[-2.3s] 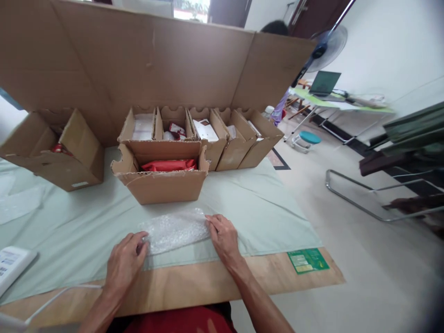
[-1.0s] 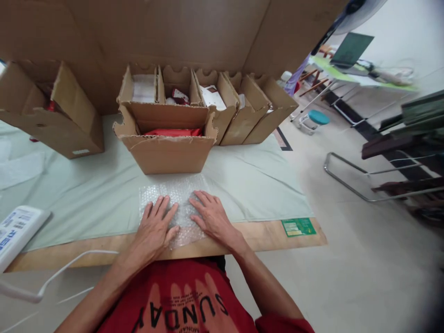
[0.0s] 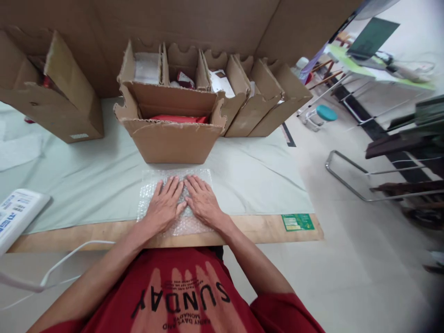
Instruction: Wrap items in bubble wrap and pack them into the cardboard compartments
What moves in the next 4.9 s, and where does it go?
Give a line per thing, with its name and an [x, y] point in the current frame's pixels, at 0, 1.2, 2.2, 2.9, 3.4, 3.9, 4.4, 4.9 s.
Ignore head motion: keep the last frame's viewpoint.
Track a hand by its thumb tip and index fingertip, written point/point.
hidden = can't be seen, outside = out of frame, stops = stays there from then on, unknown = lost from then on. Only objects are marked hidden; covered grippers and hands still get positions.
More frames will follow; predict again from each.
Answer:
small bubble wrap sheet: [175, 202] [183, 191] [184, 207] [174, 200] [172, 197] [174, 200] [170, 197] [191, 203]
left hand: [183, 200]/[182, 183] [156, 196]/[155, 199] [159, 181]/[164, 169] [167, 223]/[173, 218] [163, 211]/[160, 193] [162, 207]/[164, 200] [162, 204]/[161, 196] [182, 209]/[185, 184]
right hand: [185, 197]/[183, 181] [214, 201]/[216, 185] [201, 230]/[202, 203] [199, 221]/[195, 213] [185, 222]/[176, 212] [185, 207]/[182, 199] [181, 200]/[174, 195] [185, 210]/[181, 191]

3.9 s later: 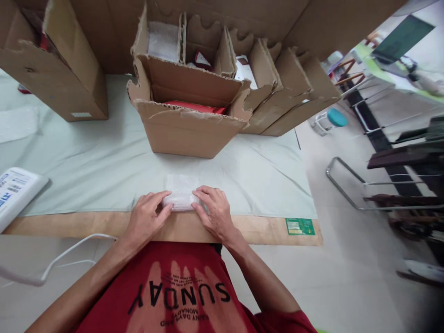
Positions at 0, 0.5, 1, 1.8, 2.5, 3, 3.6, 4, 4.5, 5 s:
small bubble wrap sheet: [182, 194] [179, 191] [202, 201] [230, 77] [163, 123] [165, 114] [165, 114] hidden hidden hidden
cardboard box with red packets: [190, 112] [190, 112] [190, 112] [195, 120] [195, 114] [197, 112] [196, 132] [213, 50] [99, 124] [83, 125]
left hand: [169, 201]/[172, 193] [171, 199]/[168, 189] [192, 206]/[199, 181] [160, 141]/[173, 134] [160, 133]/[171, 125] [156, 132]/[122, 99] [155, 148]/[145, 126] [143, 97]/[127, 48] [103, 176]/[50, 148] [137, 190]/[82, 166]
right hand: [194, 203]/[191, 195] [190, 196]/[183, 189] [197, 208]/[193, 188] [244, 72]/[245, 73] [164, 115]/[164, 118] [281, 86]/[271, 95] [229, 155]/[230, 139] [265, 107]/[263, 94] [166, 112]/[166, 86] [121, 84]/[133, 66]

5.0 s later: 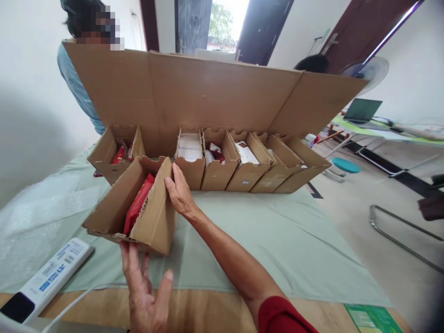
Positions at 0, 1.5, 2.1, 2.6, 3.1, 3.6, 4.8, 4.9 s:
long bubble wrap sheet: [55, 209] [55, 209] [55, 209] [55, 209] [55, 209] [55, 209] [190, 249] [194, 252]
cardboard box with red packets: [137, 207] [154, 161] stops
cardboard box with red and white packets: [117, 151] [117, 151] [107, 177] [201, 228] [212, 202] [208, 195] stops
left hand: [168, 265]/[132, 243] [177, 229]/[167, 208] [111, 265]/[94, 253] unknown
right hand: [164, 177]/[171, 163] [176, 200]/[171, 194] [122, 191]/[118, 194] [250, 225]/[245, 206] [238, 221]/[234, 208] [188, 238]/[186, 244] [228, 254]/[216, 253] [235, 265]/[222, 263]

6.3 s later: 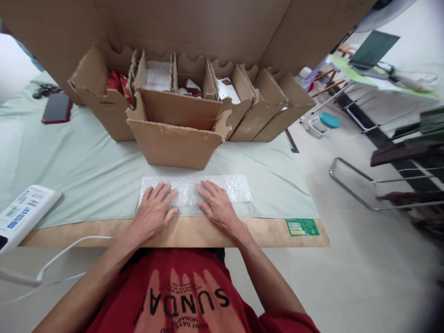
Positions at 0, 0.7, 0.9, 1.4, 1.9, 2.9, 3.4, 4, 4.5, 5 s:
long bubble wrap sheet: [194, 192] [196, 197] [201, 205] [199, 204] [195, 201] [189, 201] [187, 207] [201, 209] [201, 209] [180, 211]
left hand: [172, 206]/[175, 191] [165, 203]/[167, 196] [156, 197]/[159, 195] [167, 186]/[164, 165] [166, 199]/[159, 181] [179, 228]/[179, 203] [173, 234]/[182, 215] [159, 208]/[163, 204] [155, 194]/[147, 180] [127, 178]/[125, 180]
right hand: [203, 200]/[200, 189] [237, 193]/[231, 195] [250, 191]/[246, 195] [235, 182]/[233, 174] [225, 197]/[232, 181] [226, 233]/[225, 210] [241, 226]/[233, 225] [251, 228]/[246, 228] [250, 221]/[257, 208] [222, 230]/[226, 232]

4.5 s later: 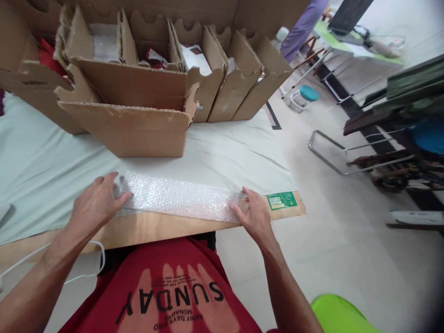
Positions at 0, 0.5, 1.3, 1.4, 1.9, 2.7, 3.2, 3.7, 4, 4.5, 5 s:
long bubble wrap sheet: [180, 197] [155, 203] [81, 195] [65, 186] [81, 180] [85, 181] [88, 186] [91, 176] [84, 200] [120, 200] [115, 36]
cardboard box with red and white packets: [132, 111] [132, 111] [132, 111] [132, 111] [132, 111] [132, 111] [132, 111] [132, 111] [132, 111] [132, 111] [142, 113]
left hand: [128, 188]/[118, 175] [88, 175]/[89, 178] [73, 238]/[94, 205] [73, 238]/[87, 203] [85, 209]/[81, 195] [87, 206]/[88, 195] [86, 209]/[88, 197] [81, 201]/[70, 189] [85, 199]/[95, 187] [108, 181]/[108, 164] [93, 133]/[102, 125]
right hand: [232, 202]/[239, 188] [203, 215]/[206, 216] [112, 221]/[114, 217] [109, 208]/[109, 204] [119, 205]/[108, 191] [115, 201]/[109, 194] [109, 200]/[104, 196] [110, 190]/[103, 184] [104, 197]/[108, 181] [134, 193]/[138, 189] [150, 45]/[148, 44]

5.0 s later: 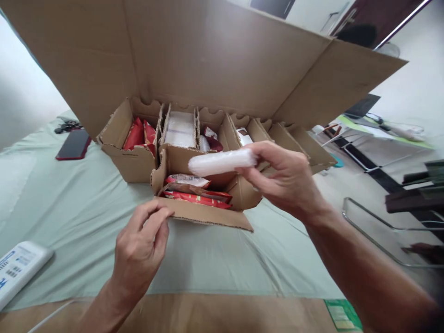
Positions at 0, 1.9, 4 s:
cardboard box with red and white packets: [203, 192] [200, 190] [65, 186]
left hand: [162, 214]/[174, 209] [164, 208]/[156, 182] [10, 221]/[39, 201]
right hand: [240, 163]/[236, 158] [245, 223]/[249, 192] [123, 218]/[116, 205]

